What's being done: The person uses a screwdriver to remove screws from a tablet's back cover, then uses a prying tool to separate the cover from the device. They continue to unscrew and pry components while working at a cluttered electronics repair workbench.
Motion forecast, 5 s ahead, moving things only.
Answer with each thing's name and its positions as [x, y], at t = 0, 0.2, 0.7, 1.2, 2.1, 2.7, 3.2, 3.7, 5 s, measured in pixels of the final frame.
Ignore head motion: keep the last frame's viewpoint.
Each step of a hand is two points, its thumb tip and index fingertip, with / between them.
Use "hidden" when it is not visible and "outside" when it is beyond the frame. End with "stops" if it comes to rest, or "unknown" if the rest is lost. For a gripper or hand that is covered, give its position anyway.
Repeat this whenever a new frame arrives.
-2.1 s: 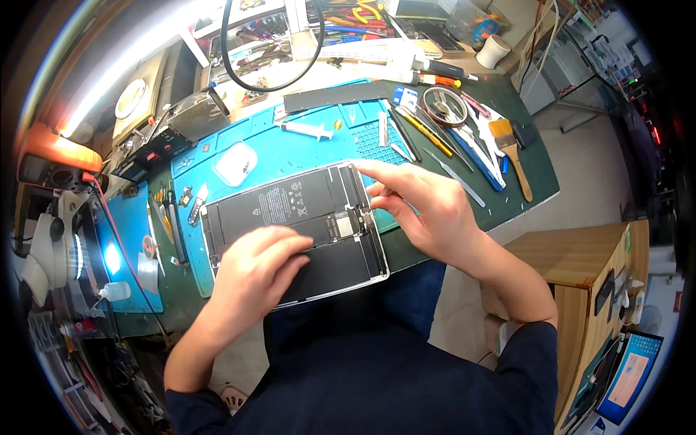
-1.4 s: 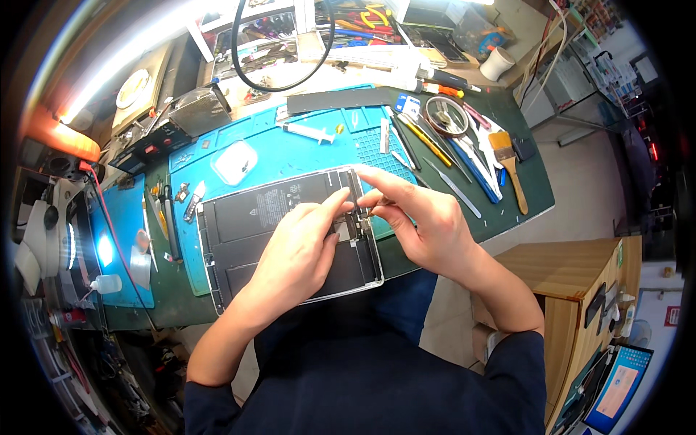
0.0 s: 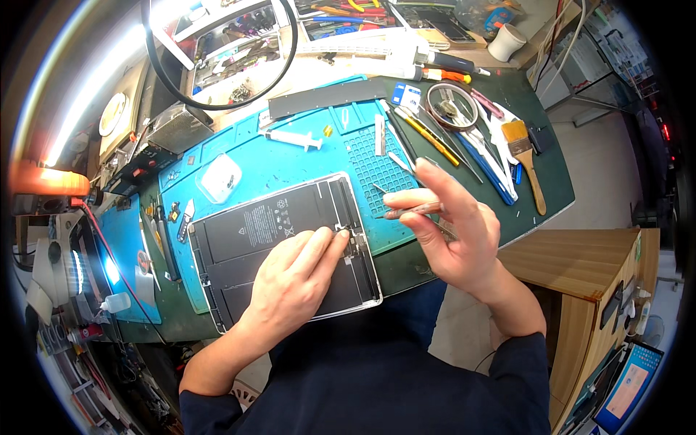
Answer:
silver precision screwdriver: [422, 210] [430, 207] [440, 209] [449, 178] hidden hidden hidden hidden hidden
red and silver spray can: hidden hidden hidden hidden [84, 335] [84, 335] [84, 335] [85, 330] [71, 326]
clear plastic bag: hidden hidden hidden hidden hidden [81, 297] [81, 297] [81, 297] [76, 281]
left hand: [323, 265]/[340, 231] [324, 251]/[340, 219] [325, 266]/[343, 229] [325, 267]/[348, 230] [331, 279]/[335, 240] [140, 343]/[134, 341] [132, 327]/[119, 324] [98, 318]/[88, 330] [87, 283]/[90, 271]
right hand: [402, 219]/[412, 161] [420, 214]/[438, 154] [428, 214]/[449, 164] [438, 192]/[444, 164] [430, 191]/[430, 174] [417, 283]/[430, 260] [340, 322]/[320, 308] [276, 338]/[250, 331] [230, 344]/[207, 342]

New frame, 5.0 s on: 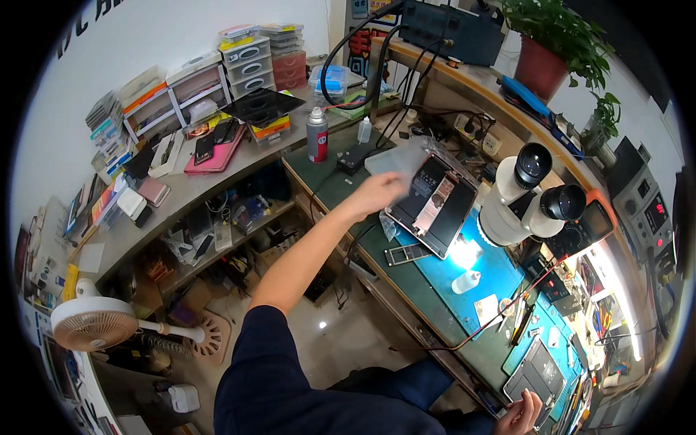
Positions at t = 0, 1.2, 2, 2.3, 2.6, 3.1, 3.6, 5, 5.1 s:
green corded rotary tool: hidden hidden [486, 415] hidden hidden hidden hidden outside outside
left hand: [400, 184]/[405, 185] [395, 205]/[387, 199] [449, 369]/[454, 350] [448, 143]/[439, 141] [462, 149]/[462, 146] [475, 161]/[474, 162] [481, 161]/[478, 160] [424, 136]/[424, 132] [422, 135]/[423, 131]
right hand: [526, 398]/[528, 389] [517, 400]/[517, 391] [465, 418]/[482, 390] outside/[550, 421] outside/[550, 424] outside outside/[532, 432] outside outside

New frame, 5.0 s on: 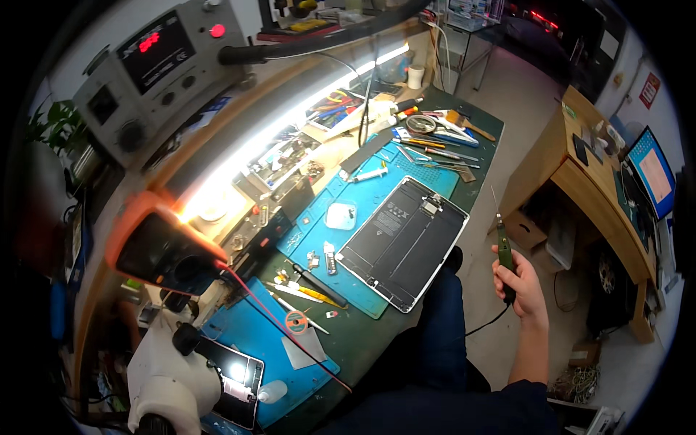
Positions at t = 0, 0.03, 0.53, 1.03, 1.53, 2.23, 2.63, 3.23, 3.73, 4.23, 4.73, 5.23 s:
green corded rotary tool: [506, 259] [506, 259] [511, 260] [522, 254] [502, 194] [528, 178] [505, 175] [496, 172] [456, 172] [477, 179] [506, 214] [508, 204]
left hand: [136, 349]/[132, 346] [135, 351]/[132, 347] [135, 363]/[131, 360] [138, 369]/[134, 367] [178, 434]/[169, 430] [387, 303]/[377, 293] [339, 294]/[334, 265] [346, 290]/[341, 268] [340, 302]/[336, 275] [428, 287]/[409, 276] [416, 296]/[411, 285] [396, 344]/[380, 336]
right hand: [499, 269]/[495, 251] [498, 268]/[494, 250] [506, 265]/[502, 248] [518, 263]/[515, 243] [505, 212]/[493, 187] [534, 194]/[518, 166] [512, 190]/[495, 165] [505, 186]/[487, 163] [474, 180]/[453, 162] [492, 186]/[471, 170] [524, 215]/[507, 205] [519, 212]/[503, 190]

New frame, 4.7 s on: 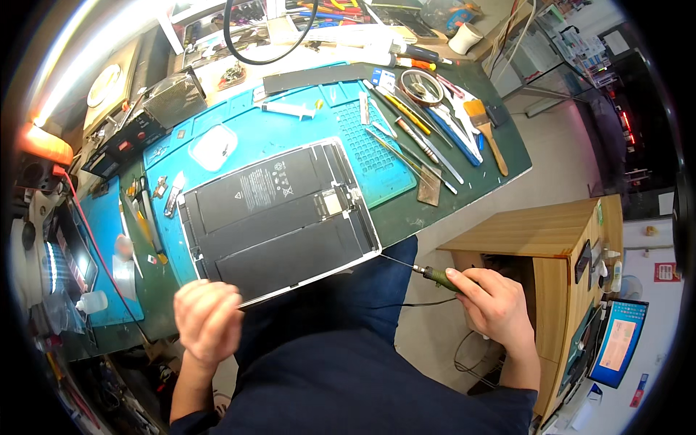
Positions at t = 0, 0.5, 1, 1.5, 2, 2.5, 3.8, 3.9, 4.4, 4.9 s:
large opened tablet with black battery: [280, 221] [280, 221] [280, 221] [284, 232] [299, 238] [322, 235] stops
green corded rotary tool: [445, 281] [455, 275] [442, 259] [417, 240] [433, 261] [423, 325] [407, 343] [405, 344] [396, 352] [390, 360]
left hand: [240, 307]/[235, 293] [206, 333]/[205, 309] [195, 328]/[195, 296] [230, 318]/[248, 297] [270, 342]/[285, 305] [307, 339]/[328, 313] [307, 339]/[320, 312] [307, 338]/[321, 313] [306, 337]/[322, 312] [302, 332]/[323, 307]
right hand: [465, 297]/[454, 274] [461, 292]/[461, 257] [430, 278]/[430, 237] [411, 265]/[409, 228] [425, 283]/[425, 240] [453, 341]/[434, 315] [440, 360]/[415, 335] [438, 362]/[413, 337] [430, 368]/[404, 343] [417, 372]/[398, 353]

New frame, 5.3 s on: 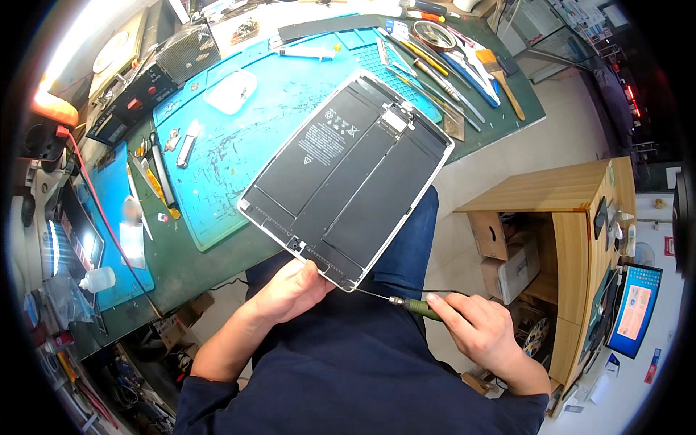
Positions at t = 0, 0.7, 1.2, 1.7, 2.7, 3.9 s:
large opened tablet with black battery: [347, 178] [347, 180] [339, 179] [293, 178] [292, 166] [292, 166]
green corded rotary tool: [425, 309] [414, 309] [451, 269] [490, 205] [449, 243] [433, 249]
left hand: [306, 266]/[351, 239] [292, 250]/[356, 238] [317, 266]/[343, 245] [285, 282]/[250, 232] [274, 247]/[254, 208] [265, 243]/[248, 209]
right hand: [447, 321]/[432, 298] [438, 320]/[421, 297] [449, 285]/[453, 251] [491, 225]/[495, 188] [461, 262]/[455, 231] [435, 267]/[437, 234]

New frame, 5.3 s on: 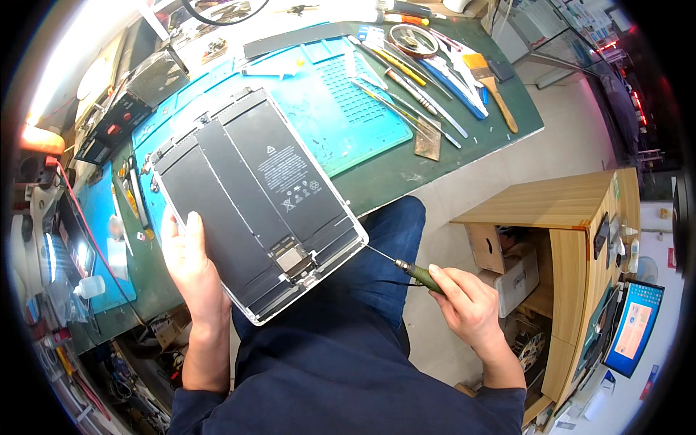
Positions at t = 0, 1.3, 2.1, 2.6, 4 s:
green corded rotary tool: [428, 279] [411, 292] [407, 292] [409, 290] [390, 303]
right hand: [436, 294]/[431, 268] [419, 305]/[412, 282] [415, 305]/[409, 282] [417, 305]/[412, 280] [403, 313]/[390, 293]

